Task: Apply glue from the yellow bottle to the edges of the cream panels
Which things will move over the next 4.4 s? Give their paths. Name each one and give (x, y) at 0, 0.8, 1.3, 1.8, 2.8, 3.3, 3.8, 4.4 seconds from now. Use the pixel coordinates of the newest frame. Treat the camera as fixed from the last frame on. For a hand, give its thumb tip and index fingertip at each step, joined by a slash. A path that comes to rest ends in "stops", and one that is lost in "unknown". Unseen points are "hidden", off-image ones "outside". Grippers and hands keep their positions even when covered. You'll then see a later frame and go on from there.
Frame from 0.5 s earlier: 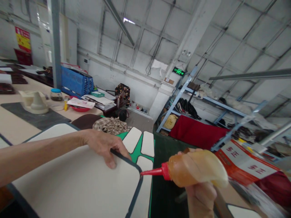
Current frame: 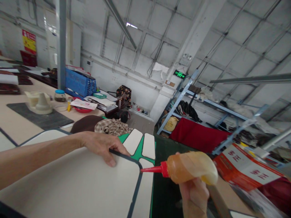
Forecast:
yellow glue bottle with red nozzle: (188, 168) (184, 177) (184, 184) (181, 184) (184, 175) (181, 169) (174, 167) (167, 168)
large cream panel with dark edging: (75, 185) (59, 195) (53, 193) (53, 185) (74, 181) (79, 180) (79, 179) (73, 185)
left hand: (115, 173)/(131, 172) (111, 163)/(122, 165) (109, 160)/(121, 160) (108, 154)/(120, 155) (110, 141)/(120, 140) (111, 141)/(120, 139) (109, 140)/(117, 138) (107, 136)/(112, 136)
right hand: (196, 171)/(199, 155) (193, 181)/(192, 162) (191, 187)/(189, 164) (187, 186)/(188, 164) (185, 180)/(190, 170) (187, 175)/(190, 164) (178, 172)/(182, 165) (172, 174)/(174, 167)

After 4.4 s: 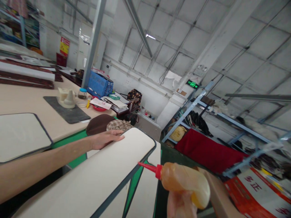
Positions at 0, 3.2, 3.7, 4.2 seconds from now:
large cream panel with dark edging: (95, 179) (111, 157) (111, 149) (115, 146)
left hand: (127, 138)/(129, 139) (128, 125)/(128, 126) (125, 121)/(126, 120) (118, 117)/(117, 116)

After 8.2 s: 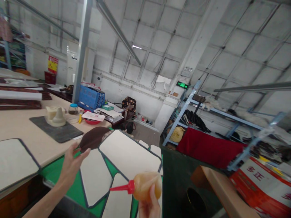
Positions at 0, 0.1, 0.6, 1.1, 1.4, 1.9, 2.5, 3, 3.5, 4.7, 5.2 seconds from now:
yellow glue bottle with red nozzle: (145, 186) (142, 187) (148, 194) (183, 175) (184, 176) (185, 182) (185, 193) (186, 198) (186, 197) hidden (180, 184)
large cream panel with dark edging: (130, 155) (130, 155) (107, 166) (91, 183) (90, 188) (86, 195) (85, 189) (85, 188) (85, 180) (89, 187) (93, 189)
right hand: (153, 184)/(150, 178) (152, 185)/(149, 179) (159, 191)/(154, 186) (191, 176)/(192, 166) (192, 178)/(192, 166) (193, 185)/(192, 172) (196, 200)/(193, 177) (197, 207)/(193, 182) (197, 201)/(191, 175) unknown

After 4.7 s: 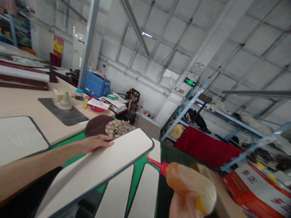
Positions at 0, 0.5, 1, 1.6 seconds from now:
yellow glue bottle with red nozzle: hidden (184, 177) (180, 177) (176, 178)

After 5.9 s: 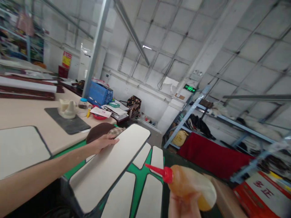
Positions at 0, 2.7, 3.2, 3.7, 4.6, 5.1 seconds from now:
yellow glue bottle with red nozzle: (190, 185) (212, 187) (213, 191) (216, 186) (185, 186) (177, 179)
large cream panel with dark edging: (111, 163) hidden hidden (101, 183) (113, 186) (123, 187)
right hand: (200, 190)/(197, 184) (224, 194)/(218, 179) (224, 198)/(218, 179) (226, 193)/(218, 172) (191, 192)/(195, 184) (184, 181)/(188, 178)

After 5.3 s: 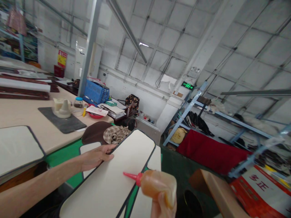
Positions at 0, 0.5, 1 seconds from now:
yellow glue bottle with red nozzle: (169, 174) (166, 173) (173, 169)
large cream panel with dark edging: (111, 180) (119, 181) (119, 188)
left hand: (117, 158)/(127, 149) (125, 160)/(133, 148) (126, 169)/(133, 153)

